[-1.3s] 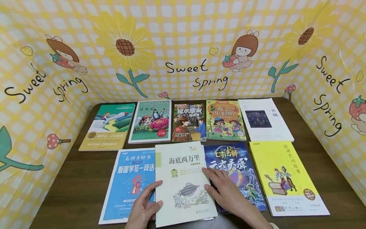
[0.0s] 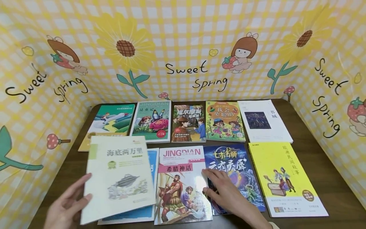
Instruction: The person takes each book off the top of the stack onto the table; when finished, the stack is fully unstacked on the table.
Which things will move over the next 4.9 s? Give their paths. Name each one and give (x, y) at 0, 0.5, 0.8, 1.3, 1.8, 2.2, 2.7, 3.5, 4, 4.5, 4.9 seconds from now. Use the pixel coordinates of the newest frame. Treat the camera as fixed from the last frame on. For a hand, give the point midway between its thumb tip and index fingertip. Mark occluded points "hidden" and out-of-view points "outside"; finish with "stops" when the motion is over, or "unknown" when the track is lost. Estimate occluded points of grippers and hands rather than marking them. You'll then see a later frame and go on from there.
cream book with submarine cover: (118, 177) (86, 181) (67, 184) (79, 188) (84, 188) stops

